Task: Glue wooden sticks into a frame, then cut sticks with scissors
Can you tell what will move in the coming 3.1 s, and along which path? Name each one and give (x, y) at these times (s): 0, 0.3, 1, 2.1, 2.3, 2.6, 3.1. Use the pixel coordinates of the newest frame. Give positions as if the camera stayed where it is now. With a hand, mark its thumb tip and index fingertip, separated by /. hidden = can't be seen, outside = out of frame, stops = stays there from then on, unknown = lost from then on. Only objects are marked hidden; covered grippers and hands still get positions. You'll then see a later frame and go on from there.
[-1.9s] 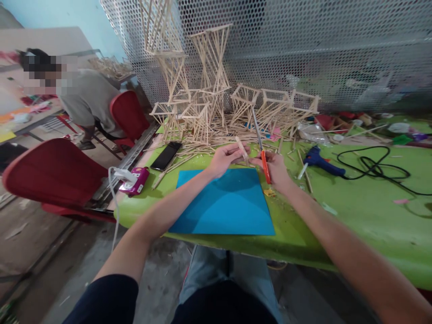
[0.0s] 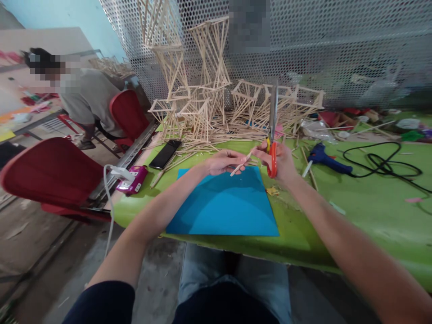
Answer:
scissors with orange and yellow handles: (273, 140) (268, 141) (262, 147) (259, 157) stops
thin wooden sticks: (243, 162) (245, 154) (236, 142) (236, 145) stops
left hand: (248, 159)/(248, 162) (251, 156)/(251, 159) (239, 146)/(241, 150) (240, 148)/(242, 152) (242, 149)/(243, 153) (240, 150)/(244, 152) (240, 141)/(244, 153)
right hand: (251, 152)/(262, 151) (250, 150)/(262, 151) (250, 153)/(261, 156) (249, 165)/(260, 170) (249, 167)/(259, 171) (248, 166)/(263, 171) (250, 166)/(266, 171)

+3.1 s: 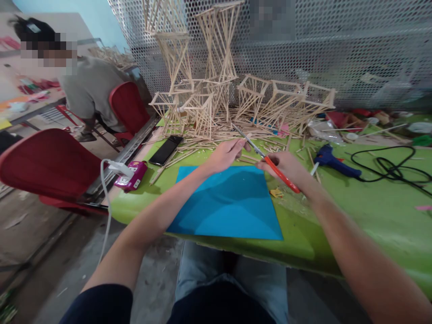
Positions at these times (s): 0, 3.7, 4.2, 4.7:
scissors with orange and yellow handles: (265, 157) (276, 163) (272, 143) (277, 145)
thin wooden sticks: (241, 145) (235, 144) (248, 149) (254, 160)
left hand: (245, 139)/(248, 152) (239, 139)/(236, 149) (249, 153)/(247, 162) (250, 162)/(250, 169)
right hand: (254, 166)/(270, 171) (259, 167)/(280, 178) (251, 152)/(261, 150) unknown

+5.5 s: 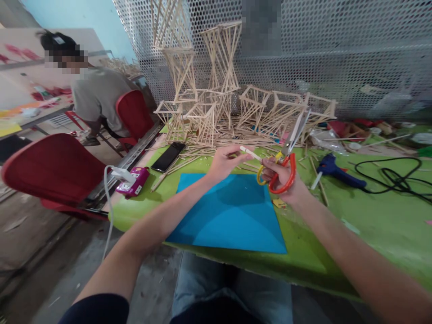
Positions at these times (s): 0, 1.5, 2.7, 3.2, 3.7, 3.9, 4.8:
scissors with orange and yellow handles: (287, 157) (284, 156) (271, 168) (271, 170) (272, 170) (271, 169) (268, 171)
thin wooden sticks: (252, 154) (252, 178) (246, 153) (248, 154) stops
left hand: (253, 156)/(252, 152) (262, 175)/(258, 179) (254, 150)/(252, 160) (254, 153)/(254, 162) stops
right hand: (261, 160)/(272, 165) (256, 167)/(268, 164) (259, 175)/(273, 180) (257, 181)/(275, 183) (260, 183)/(274, 183) (257, 177)/(277, 182) (258, 178)/(271, 183)

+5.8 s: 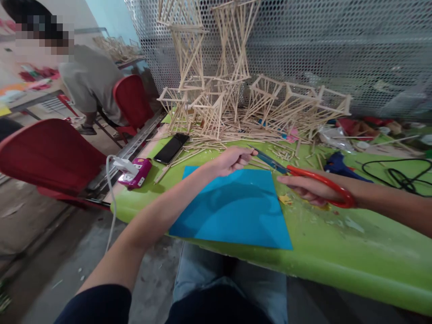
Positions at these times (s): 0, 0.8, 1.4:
scissors with orange and yellow handles: (321, 173) (376, 180) (419, 201)
thin wooden sticks: (251, 154) (255, 161) (260, 164)
left hand: (254, 151)/(255, 155) (250, 163)/(253, 165) (252, 168)/(253, 170)

